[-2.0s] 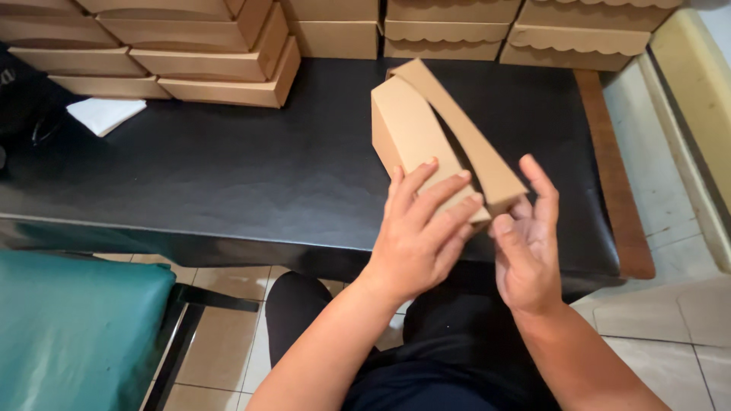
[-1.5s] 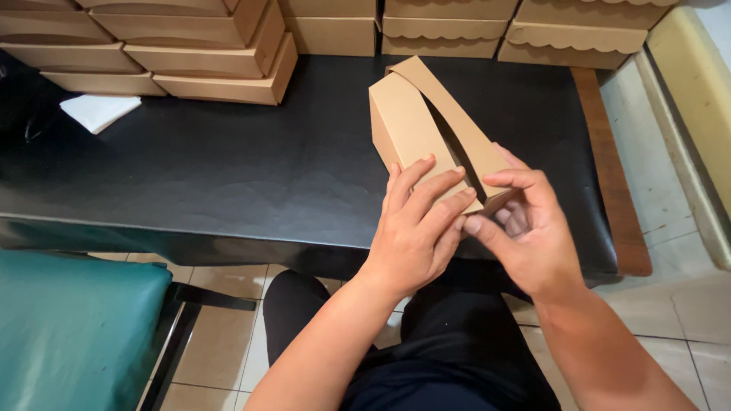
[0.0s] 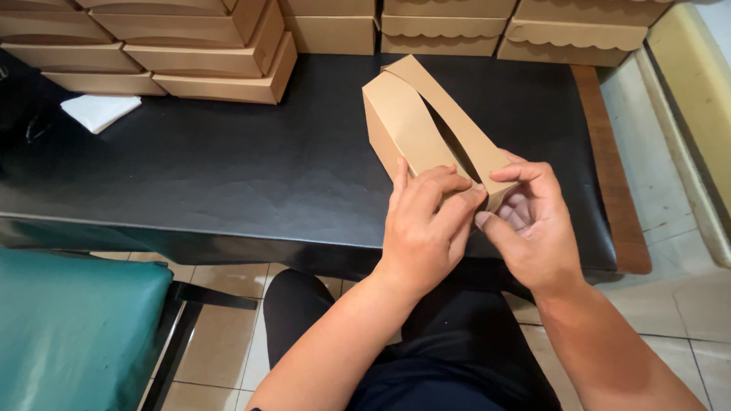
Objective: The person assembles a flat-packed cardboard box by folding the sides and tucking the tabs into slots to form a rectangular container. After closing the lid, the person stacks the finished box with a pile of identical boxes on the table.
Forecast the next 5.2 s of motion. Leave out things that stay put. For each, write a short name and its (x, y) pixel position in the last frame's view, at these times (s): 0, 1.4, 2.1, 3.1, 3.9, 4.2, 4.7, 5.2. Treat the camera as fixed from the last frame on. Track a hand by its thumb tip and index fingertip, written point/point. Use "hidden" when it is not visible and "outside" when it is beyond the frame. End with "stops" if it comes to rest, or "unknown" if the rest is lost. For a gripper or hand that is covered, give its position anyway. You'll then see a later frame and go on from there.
brown cardboard box: (432, 137) (429, 181) (430, 180) (438, 193) (430, 192) stops
left hand: (475, 207)/(481, 194) (360, 204)/(340, 133) (380, 202)/(349, 141) (436, 248)/(413, 191) (445, 251)/(421, 166) (444, 252)/(418, 171) (437, 236)/(382, 154) (465, 223)/(428, 151)
right hand: (479, 218)/(500, 176) (494, 225)/(514, 136) (485, 209)/(507, 154) (488, 232)/(492, 190) (453, 233)/(441, 159) (443, 239)/(429, 171) (454, 209)/(449, 152) (463, 199)/(460, 147)

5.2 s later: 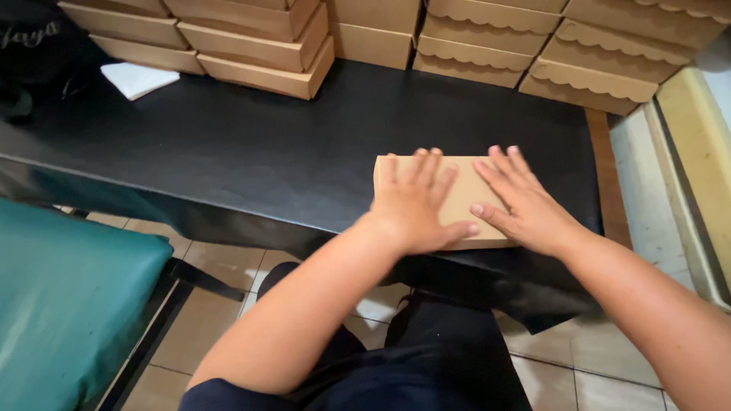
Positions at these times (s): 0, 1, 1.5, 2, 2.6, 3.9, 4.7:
brown cardboard box: (448, 201) (448, 198) (449, 199) (457, 201) (450, 200) (449, 205) (443, 216)
left hand: (476, 232)/(450, 161) (406, 251)/(392, 155) (407, 252)/(391, 156) (407, 253)/(394, 154) (403, 251)/(390, 147) (412, 234)/(365, 150) (379, 218)/(361, 163)
right hand: (476, 210)/(479, 162) (425, 248)/(405, 159) (487, 244)/(473, 155) (488, 244)/(480, 152) (456, 253)/(429, 161) (507, 199)/(522, 157) (513, 220)/(538, 160)

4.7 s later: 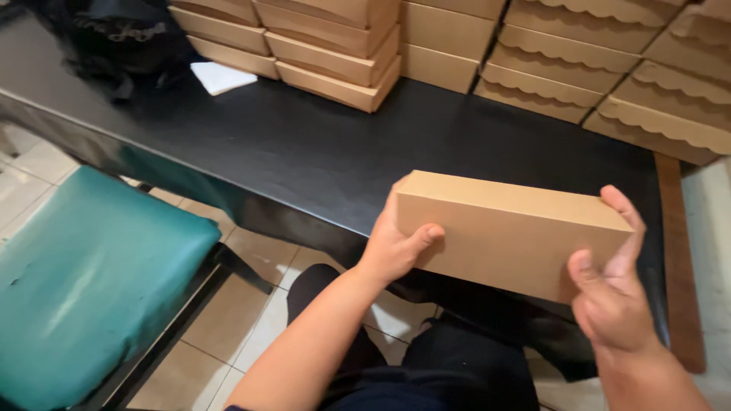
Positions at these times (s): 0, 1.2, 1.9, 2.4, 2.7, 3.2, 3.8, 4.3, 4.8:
brown cardboard box: (512, 234) outside outside outside outside stops
left hand: (440, 229)/(425, 176) (375, 171)/(368, 151) (373, 174)/(372, 159) (372, 175)/(372, 162) (373, 176)/(372, 162) (376, 175)/(376, 163) (379, 177)/(372, 160) (376, 114)/(295, 74) (374, 113)/(299, 73)
right hand: (575, 251)/(606, 195) outside outside outside (356, 10)/outside (360, 91)/(417, 68) (399, 139)/(423, 98) (403, 150)/(428, 114) (396, 147)/(413, 113)

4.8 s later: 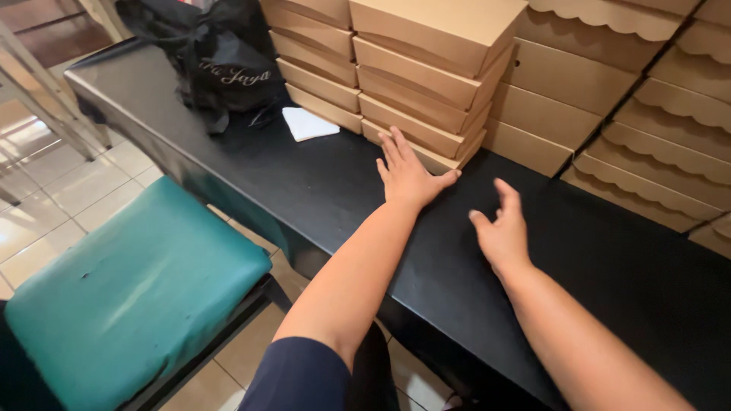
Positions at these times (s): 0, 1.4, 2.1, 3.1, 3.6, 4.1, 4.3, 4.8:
left hand: (457, 177)/(388, 127) (455, 171)/(384, 125) (406, 154)/(365, 129) (322, 120)/(308, 109) (349, 126)/(353, 114) (343, 128)/(339, 110) (340, 127)/(335, 110) (347, 128)/(348, 112)
right hand: (474, 213)/(497, 181) (463, 154)/(468, 156) (470, 176)/(470, 159) (448, 163)/(464, 146) (457, 158)/(459, 150) (473, 153)/(466, 153) (476, 151)/(472, 154) (474, 153)/(476, 152)

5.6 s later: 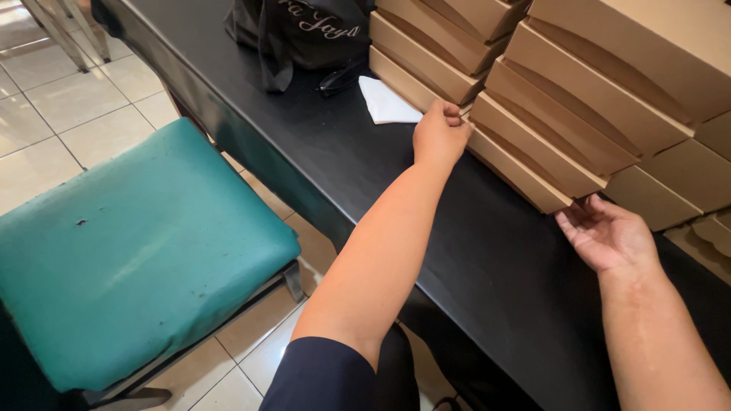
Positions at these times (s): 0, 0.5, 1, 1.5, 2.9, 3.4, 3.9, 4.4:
stack of four cardboard boxes: (560, 131) (561, 132) (546, 131) (551, 130) (559, 131) (567, 127) (568, 125) (581, 125)
stack of five cardboard boxes: (436, 51) (438, 52) (430, 42) (430, 42) (422, 47) (423, 41) (426, 21) outside
left hand: (470, 126)/(454, 114) (476, 130)/(451, 114) (381, 77)/(373, 74) (348, 27)/(352, 21) (350, 29)/(368, 32) (357, 30)/(376, 31) (363, 37)/(372, 33) (492, 89)/(444, 7)
right hand: (593, 197)/(585, 188) (593, 196)/(585, 186) (585, 200)/(577, 196) (589, 200)/(582, 198) (588, 210)/(594, 188) (587, 204)/(585, 179) (583, 197)/(587, 172) (607, 190)/(606, 169)

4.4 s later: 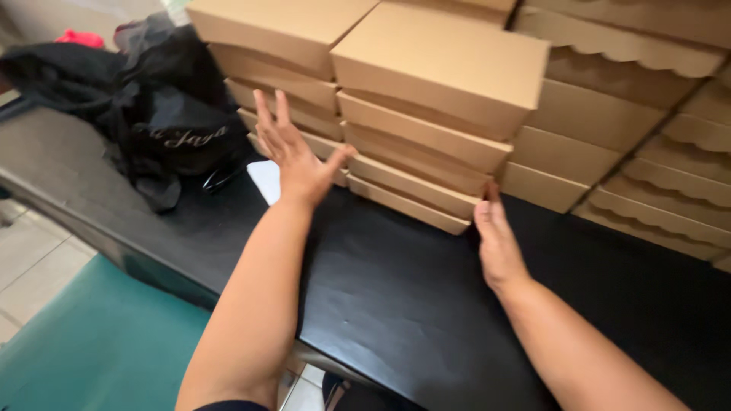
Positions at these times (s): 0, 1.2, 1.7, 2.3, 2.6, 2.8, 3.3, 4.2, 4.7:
stack of four cardboard boxes: (420, 169) (447, 176) (432, 170) outside stops
left hand: (353, 149)/(279, 98) (434, 167)/(370, 139) (408, 161)/(350, 142) outside/(713, 410) outside outside outside outside outside
right hand: (485, 203)/(486, 178) (489, 203)/(486, 180) (493, 200)/(493, 183) outside outside outside outside outside outside

